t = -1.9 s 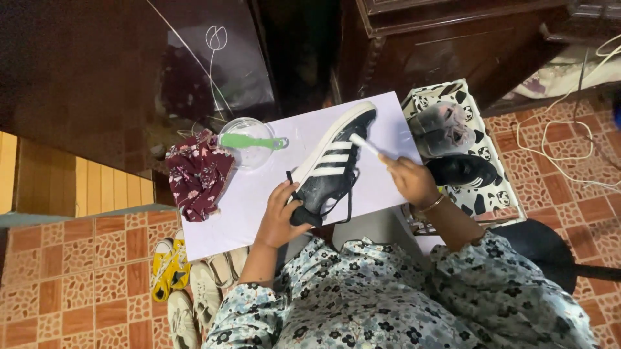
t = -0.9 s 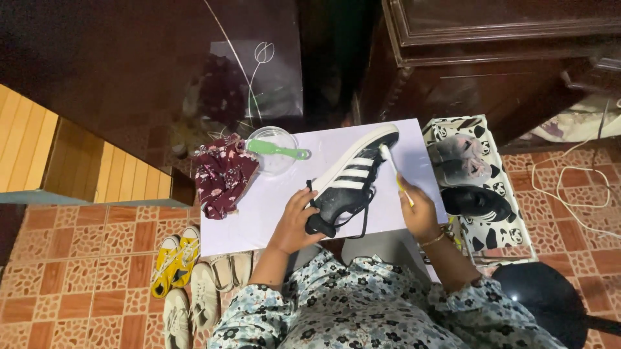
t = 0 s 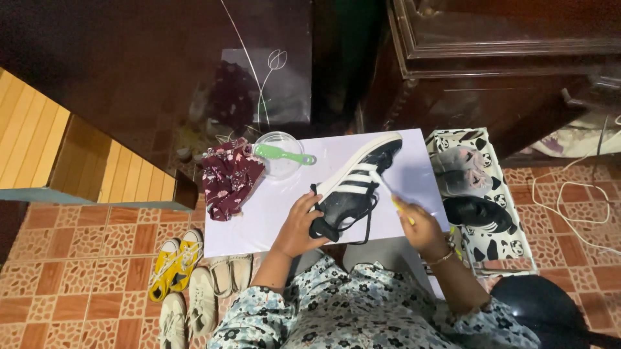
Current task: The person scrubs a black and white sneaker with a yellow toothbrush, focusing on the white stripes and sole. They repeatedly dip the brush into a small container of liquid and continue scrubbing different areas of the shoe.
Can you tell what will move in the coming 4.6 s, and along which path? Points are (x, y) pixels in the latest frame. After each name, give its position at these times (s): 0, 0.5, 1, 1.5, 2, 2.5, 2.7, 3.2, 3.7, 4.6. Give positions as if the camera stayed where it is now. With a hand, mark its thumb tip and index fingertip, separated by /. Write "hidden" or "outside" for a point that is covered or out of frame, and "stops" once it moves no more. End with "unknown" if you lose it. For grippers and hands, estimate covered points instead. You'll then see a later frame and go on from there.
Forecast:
yellow and white toothbrush: (393, 197) (388, 201) (376, 218) (389, 177) (383, 181) (377, 183) (406, 159) (416, 159) (385, 180) (384, 171)
right hand: (399, 212)/(392, 197) (390, 216)/(386, 200) (384, 236)/(379, 222) (394, 195)/(390, 180) (388, 198)/(385, 188) (387, 200)/(381, 187) (411, 179)/(405, 161) (416, 178)/(414, 158) (397, 199)/(387, 183) (399, 190)/(388, 176)

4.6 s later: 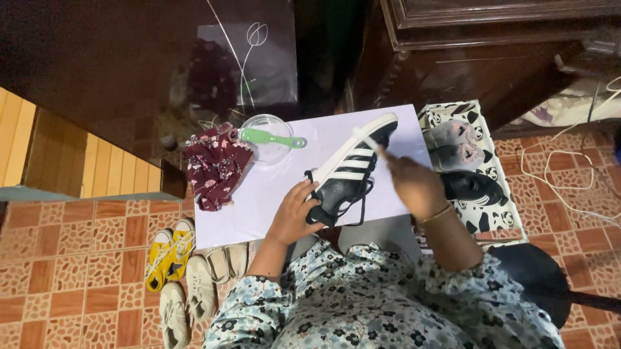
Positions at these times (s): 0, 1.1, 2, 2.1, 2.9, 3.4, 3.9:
yellow and white toothbrush: (378, 149) (398, 137) (419, 138) (389, 147) (357, 165) (339, 184) (313, 199)
left hand: (327, 221)/(318, 202) (327, 221)/(318, 202) (326, 221)/(317, 202) (326, 219)/(315, 201) (327, 217)/(304, 213) stops
right hand: (395, 168)/(384, 155) (407, 158)/(400, 140) (418, 157)/(416, 139) (396, 169)/(391, 150) (371, 180)/(361, 166) (355, 206)/(340, 184) (332, 213)/(315, 196)

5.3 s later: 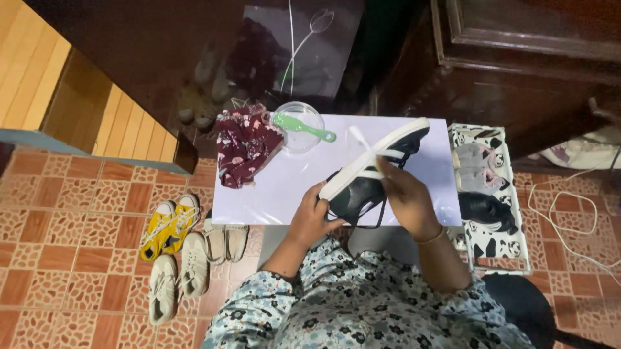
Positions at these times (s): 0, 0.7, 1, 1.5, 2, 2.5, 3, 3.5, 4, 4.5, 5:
black sneaker with white stripes: (374, 171) (373, 169) (373, 169) (373, 169) (375, 168) (375, 168) (375, 169) (385, 167) (382, 169) (347, 176) (344, 175)
yellow and white toothbrush: (375, 155) (388, 171) (378, 181) (387, 173) (348, 204) (371, 204) (369, 205) (442, 199) (453, 200) (386, 212) (411, 176)
left hand: (344, 218)/(326, 207) (343, 218)/(326, 206) (344, 218)/(326, 206) (344, 217)/(326, 207) (343, 218)/(327, 207) (342, 217)/(325, 209) (327, 220)/(322, 209) (336, 202)/(384, 196) (359, 218)/(365, 177) (305, 189)/(320, 190) (299, 189)/(315, 192)
right hand: (383, 178)/(377, 156) (394, 196)/(384, 176) (386, 201)/(381, 187) (394, 192)/(393, 186) (364, 226)/(350, 204) (384, 222)/(373, 207) (383, 221)/(370, 206) (444, 221)/(445, 199) (454, 218)/(457, 196) (398, 233)/(388, 216) (418, 197)/(416, 189)

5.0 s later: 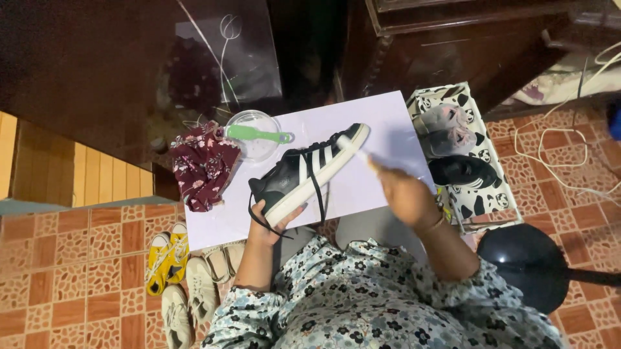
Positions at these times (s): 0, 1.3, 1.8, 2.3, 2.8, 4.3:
yellow and white toothbrush: (368, 159) (308, 110) (365, 175) (361, 177) (384, 141) (362, 172)
right hand: (378, 179)/(376, 171) (326, 120)/(318, 113) (378, 190)/(368, 174) (381, 191)/(362, 175) (396, 155)/(386, 142) (377, 185)/(363, 170)

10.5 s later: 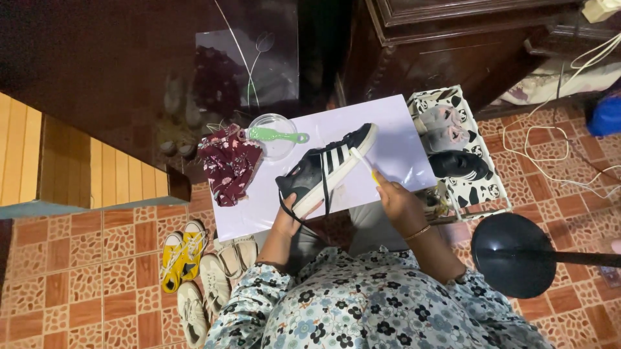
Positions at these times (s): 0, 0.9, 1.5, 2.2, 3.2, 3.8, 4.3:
black sneaker with white stripes: (325, 170) (330, 157) stops
yellow and white toothbrush: (374, 172) (363, 182) (368, 171) (381, 157) (349, 197) (376, 161) (391, 147)
left hand: (298, 189)/(301, 181) (302, 173)/(308, 172) (304, 170)/(303, 167) (302, 178)/(302, 174) (304, 169)/(300, 162) stops
right hand: (377, 191)/(373, 174) (378, 192)/(369, 179) (380, 190)/(370, 173) (391, 172)/(382, 158) (361, 210)/(349, 195) (386, 175)/(378, 163) (399, 161)/(392, 146)

